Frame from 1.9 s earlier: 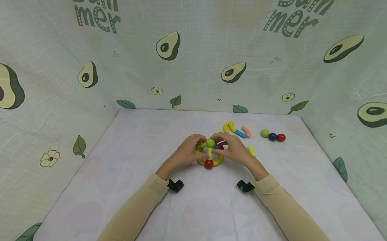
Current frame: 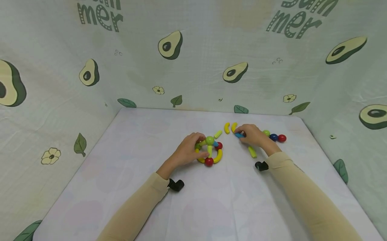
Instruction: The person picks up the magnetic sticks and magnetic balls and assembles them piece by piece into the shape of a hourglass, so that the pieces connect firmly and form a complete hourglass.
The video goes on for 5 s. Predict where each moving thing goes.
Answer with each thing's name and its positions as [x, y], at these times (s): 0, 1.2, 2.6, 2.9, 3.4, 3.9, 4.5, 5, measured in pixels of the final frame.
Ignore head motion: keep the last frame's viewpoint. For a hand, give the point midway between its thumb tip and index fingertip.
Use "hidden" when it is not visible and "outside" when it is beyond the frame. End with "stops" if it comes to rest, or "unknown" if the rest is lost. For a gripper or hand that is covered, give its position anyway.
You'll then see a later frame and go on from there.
blue straight magnetic stick: [240, 135] [220, 129] [211, 133] stops
left hand: [209, 147] [209, 147] [206, 140] [207, 135] [211, 131] stops
right hand: [239, 136] [221, 130] [213, 132] [214, 132] [214, 133] [216, 133] [268, 131] [284, 137]

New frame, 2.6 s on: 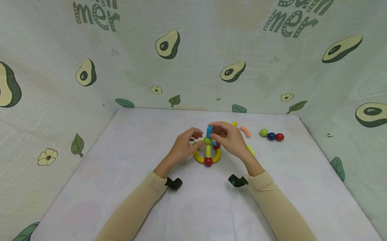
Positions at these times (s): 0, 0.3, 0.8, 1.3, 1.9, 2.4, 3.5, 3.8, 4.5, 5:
red magnetic ball: [280, 137] [280, 137] [280, 137] [280, 137] [280, 137] [280, 137] [249, 124] [228, 126] [212, 124] [211, 124]
left hand: [204, 139] [205, 134] [209, 130] stops
right hand: [211, 131] [212, 131] [212, 132] [214, 133] [265, 130] [282, 136] [252, 126] [230, 127] [214, 124] [214, 125]

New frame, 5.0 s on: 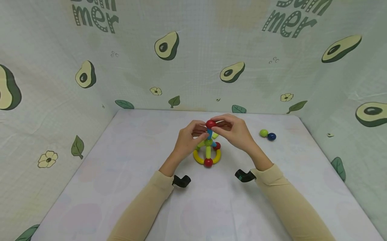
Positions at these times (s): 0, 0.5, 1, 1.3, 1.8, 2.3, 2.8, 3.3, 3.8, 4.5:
blue straight magnetic stick: [210, 134] [208, 134] [208, 134] [207, 134] [205, 134] [203, 134] stops
red magnetic ball: [210, 125] [208, 125] [206, 125] [206, 125] [202, 126] [197, 126] [195, 127] stops
light green straight magnetic stick: [251, 151] [251, 151] [251, 151] [251, 151] [251, 151] [250, 151] [249, 151] [247, 151] [236, 139] [212, 130]
left hand: [208, 130] [208, 126] [207, 125] [207, 125] [203, 126] [198, 127] [196, 128] stops
right hand: [214, 126] [212, 126] [216, 127] [230, 130] [248, 141] [252, 149] [251, 151] [249, 151] [237, 139] [214, 130]

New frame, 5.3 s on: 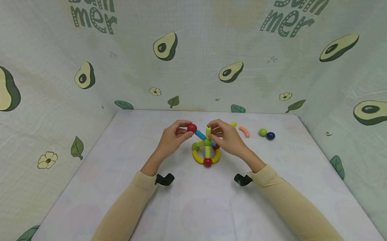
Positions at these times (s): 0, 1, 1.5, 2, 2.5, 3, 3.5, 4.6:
dark blue magnetic ball: [270, 135] [270, 135] [270, 136] [271, 136] [271, 137] [267, 132] [247, 123] [209, 124]
right hand: [210, 132] [217, 130] [261, 127] [274, 134] [273, 138] [269, 132] [249, 124] [210, 126]

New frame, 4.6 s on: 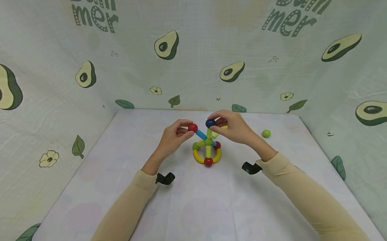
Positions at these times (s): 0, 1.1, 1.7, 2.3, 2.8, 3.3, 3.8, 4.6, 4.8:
pink curved magnetic stick: [246, 131] [246, 131] [246, 131] [245, 131] [244, 133] [238, 122] [219, 108] [207, 108] [207, 108]
right hand: [211, 125] [220, 123] [243, 125] [246, 129] [247, 133] [237, 121] [218, 108] [206, 109] [206, 110]

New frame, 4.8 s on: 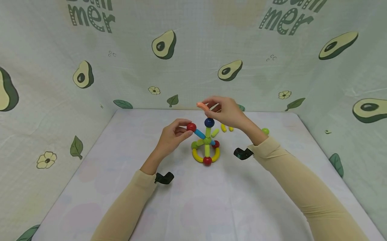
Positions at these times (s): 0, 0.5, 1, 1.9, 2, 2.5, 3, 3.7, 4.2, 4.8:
red magnetic ball: [191, 127] [191, 127] [191, 127] [192, 127] [192, 127] [191, 129] [191, 131] [194, 134] stops
pink curved magnetic stick: [204, 107] [203, 110] [201, 115] [202, 119] [202, 118] [200, 119] [198, 120] [196, 122] stops
right hand: [204, 109] [205, 111] [203, 116] [203, 119] [205, 120] [212, 121] [208, 121] [206, 120] [206, 119] [217, 124]

